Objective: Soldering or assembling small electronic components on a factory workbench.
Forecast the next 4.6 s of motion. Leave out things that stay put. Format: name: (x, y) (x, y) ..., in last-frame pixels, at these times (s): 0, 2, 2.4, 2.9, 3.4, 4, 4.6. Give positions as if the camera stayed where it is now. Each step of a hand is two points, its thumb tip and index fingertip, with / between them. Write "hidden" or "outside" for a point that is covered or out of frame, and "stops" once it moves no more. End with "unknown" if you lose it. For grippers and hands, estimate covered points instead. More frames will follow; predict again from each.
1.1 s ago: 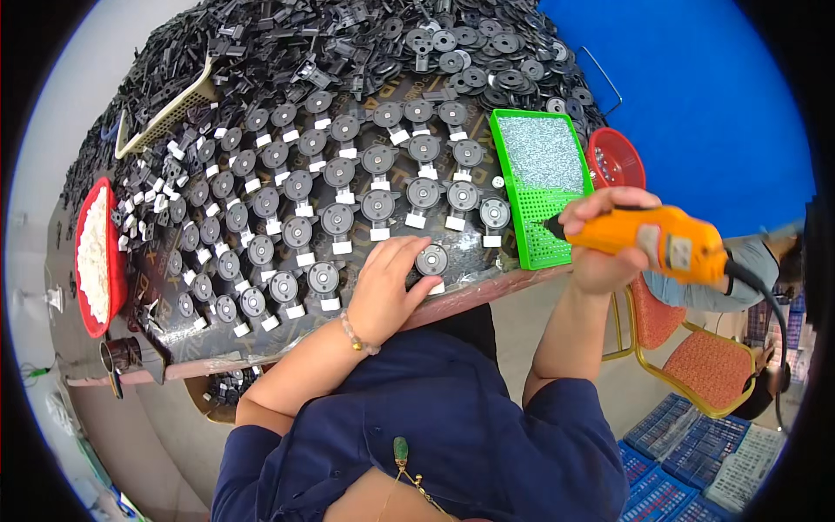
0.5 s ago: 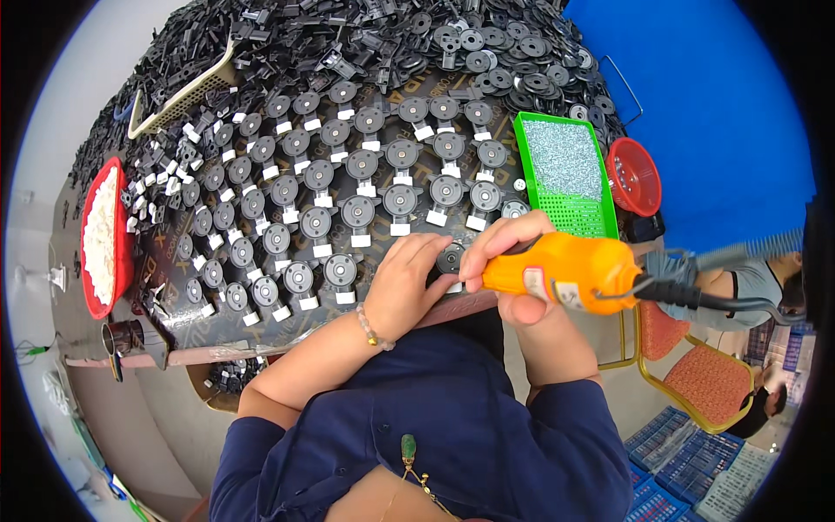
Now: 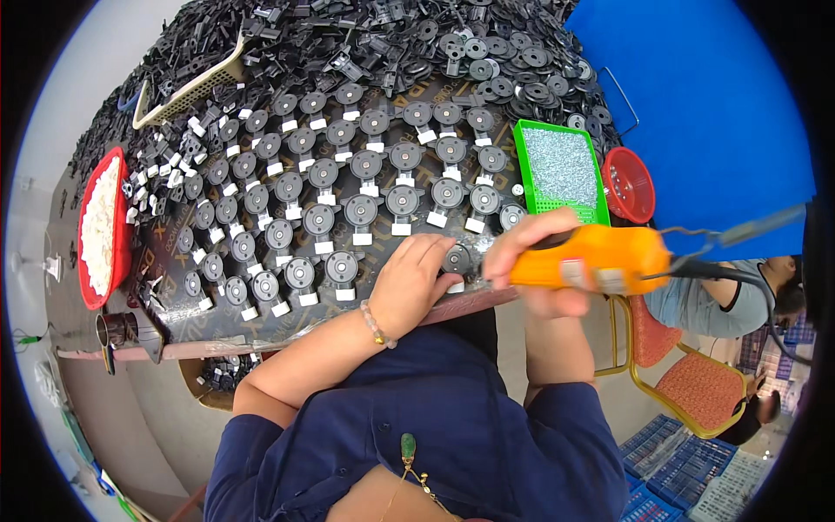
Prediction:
orange electric screwdriver: (590, 261) (505, 246) (636, 222) (631, 214) (594, 276) (503, 278) (638, 216)
black disc assembly with white tab: (403, 200) (416, 263) stops
left hand: (453, 281)/(453, 241) (414, 283)/(412, 247) (414, 283)/(409, 249) (415, 282)/(409, 247) (415, 282)/(410, 248) (414, 275)/(412, 249) (418, 283)/(412, 246)
right hand: (589, 322)/(525, 234) (466, 293)/(440, 220) (631, 255)/(594, 184) (627, 232)/(606, 184) (592, 334)/(537, 229) (466, 336)/(435, 251) (627, 236)/(610, 186)

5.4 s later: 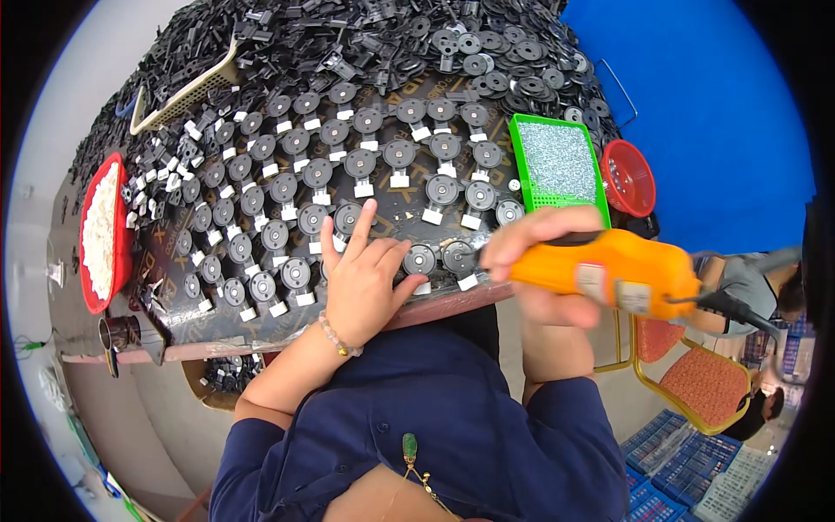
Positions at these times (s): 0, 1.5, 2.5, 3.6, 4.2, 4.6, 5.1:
orange electric screwdriver: (603, 271) (640, 212) (661, 259) (458, 198) (640, 207) (646, 218) (507, 257)
black disc assembly with white tab: (348, 218) (359, 226) (387, 255) (394, 255) (397, 263) stops
left hand: (419, 277)/(406, 248) (386, 270)/(367, 237) (391, 274)/(385, 239) (392, 274)/(388, 244) (402, 280)/(393, 248) stops
right hand: (598, 337)/(546, 223) (639, 232)/(617, 181) (665, 290)/(634, 201) (442, 253)/(403, 192) (636, 219)/(619, 180) (648, 233)/(625, 184) (498, 322)/(443, 229)

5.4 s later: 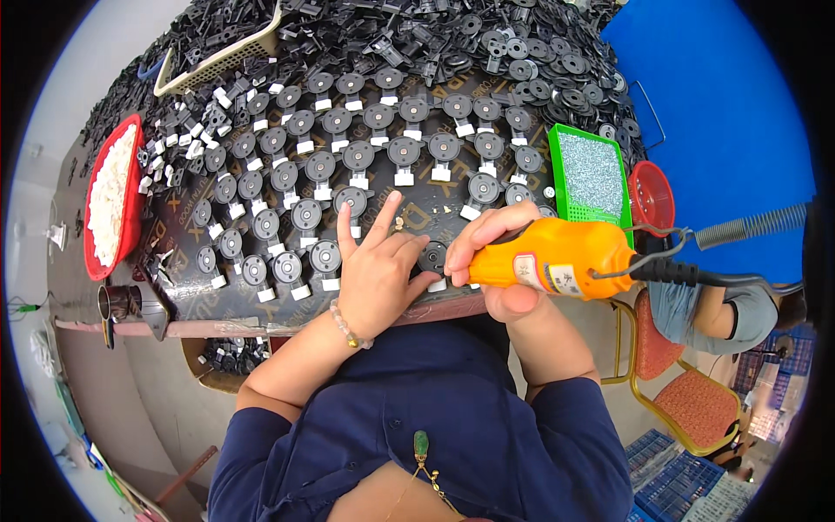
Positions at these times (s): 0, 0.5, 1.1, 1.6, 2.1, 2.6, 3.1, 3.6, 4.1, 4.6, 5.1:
orange electric screwdriver: (548, 260) (590, 245) (671, 231) (670, 233) (597, 262) (521, 239) (665, 258) (670, 284) (678, 272) (667, 253) (679, 239)
black disc assembly with white tab: (512, 254) (512, 254) (512, 254) (512, 254) (512, 254) (512, 254) (512, 254) (510, 252) (161, 336) hidden hidden
black disc assembly with white tab: (473, 257) (473, 257) (473, 257) (473, 257) (473, 257) (473, 257) (473, 257) (482, 249) (142, 344) hidden hidden
black disc assembly with white tab: (434, 258) (436, 260) (433, 257) (434, 257) (434, 259) (430, 262) (437, 260) (264, 312) (124, 354) hidden hidden
left hand: (427, 275)/(423, 245) (431, 276)/(426, 246) (430, 278)/(425, 244) (430, 276)/(424, 244) (429, 279)/(424, 245) (430, 276)/(425, 245) (454, 287)/(450, 233) (502, 272)/(496, 234) (148, 363)/(140, 325) (197, 324)/(168, 325) (375, 285)/(379, 268)
right hand: (531, 309)/(481, 233) (596, 299)/(520, 219) (671, 236)/(654, 203) (673, 241)/(656, 204) (594, 321)/(536, 218) (492, 288)/(455, 216) (676, 325)/(633, 215) (681, 328)/(662, 240) (693, 312)/(680, 227) (691, 293)/(666, 207) (683, 253)/(669, 202)

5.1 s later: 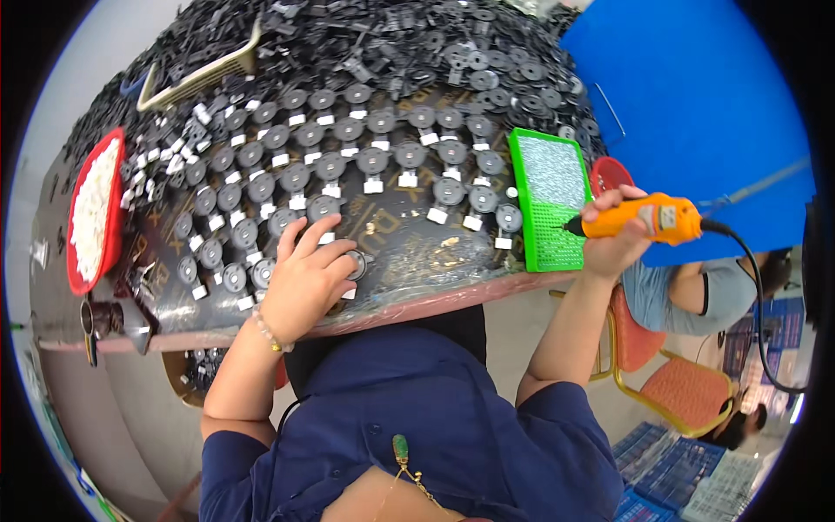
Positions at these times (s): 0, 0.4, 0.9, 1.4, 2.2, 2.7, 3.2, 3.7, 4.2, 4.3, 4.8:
orange electric screwdriver: (639, 219) (641, 222) (643, 225) (539, 221) (502, 219) (634, 204) (636, 220) (597, 254) (504, 219) (492, 221) (627, 210)
black disc assembly with white tab: (352, 265) (409, 251) (409, 253) stops
left hand: (351, 288)/(354, 271) (407, 273)/(412, 249) (414, 274)/(407, 235) (419, 275)/(414, 236) stops

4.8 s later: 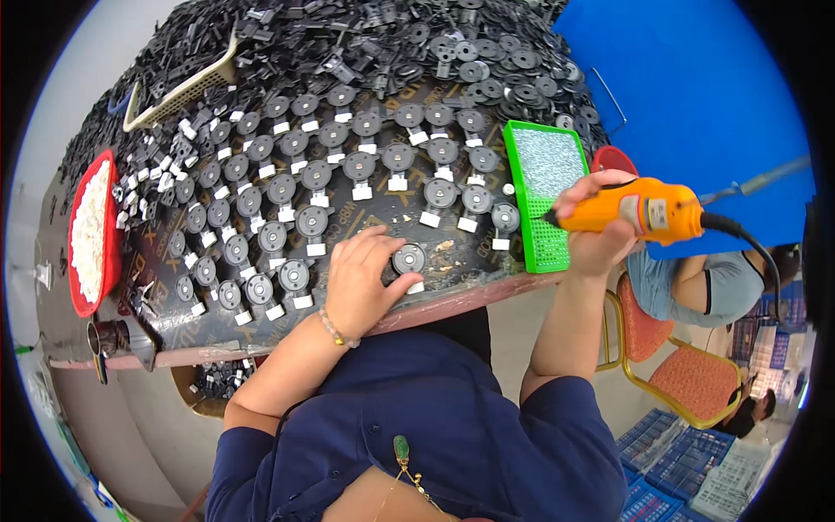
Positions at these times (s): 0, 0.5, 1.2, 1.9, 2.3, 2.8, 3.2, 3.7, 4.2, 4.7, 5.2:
orange electric screwdriver: (629, 211) (641, 214) (657, 232) (512, 255) (493, 272) (648, 233) (639, 210) (641, 210) (651, 218) (500, 225) (468, 221)
black disc assembly with white tab: (312, 221) (312, 221) (312, 221) (312, 221) (312, 221) (312, 221) (379, 255) (382, 254) (383, 256) (389, 255) (391, 255)
left hand: (417, 279)/(403, 245) (414, 277)/(401, 242) (415, 279)/(403, 239) (415, 280)/(406, 244) (413, 276)/(405, 243) (316, 240)/(315, 215) (381, 277)/(383, 250) (388, 273)/(378, 233) (388, 273)/(378, 234) (394, 275)/(384, 236) (396, 275)/(386, 238)
right hand: (631, 235)/(597, 175) (641, 224)/(623, 188) (665, 251)/(642, 194) (501, 308)/(446, 234) (474, 327)/(432, 247) (658, 257)/(630, 189) (641, 215)/(624, 183) (642, 217)/(627, 184) (653, 228)/(636, 187) (486, 282)/(433, 194) (440, 269)/(408, 207)

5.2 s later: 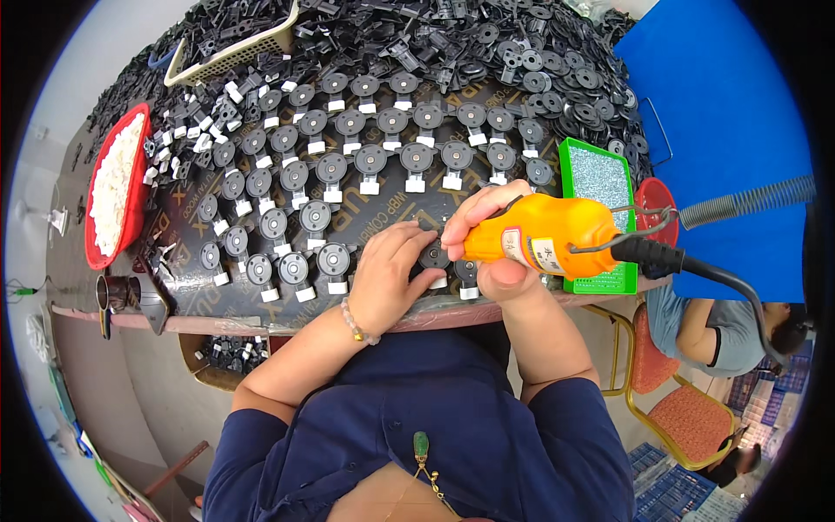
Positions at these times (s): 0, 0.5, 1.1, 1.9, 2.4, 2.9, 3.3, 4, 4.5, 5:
orange electric screwdriver: (538, 236) (679, 224) (680, 235) (534, 245) (655, 230) (672, 220) (671, 223) (591, 277) (554, 266) (597, 255)
right hand: (510, 281)/(474, 211) (681, 231)/(666, 195) (682, 238)/(668, 201) (506, 286)/(466, 216) (660, 266)/(620, 184) (675, 219)/(661, 195) (675, 223)/(661, 196) (581, 338)/(527, 234) (537, 315)/(489, 231) (612, 306)/(537, 221)

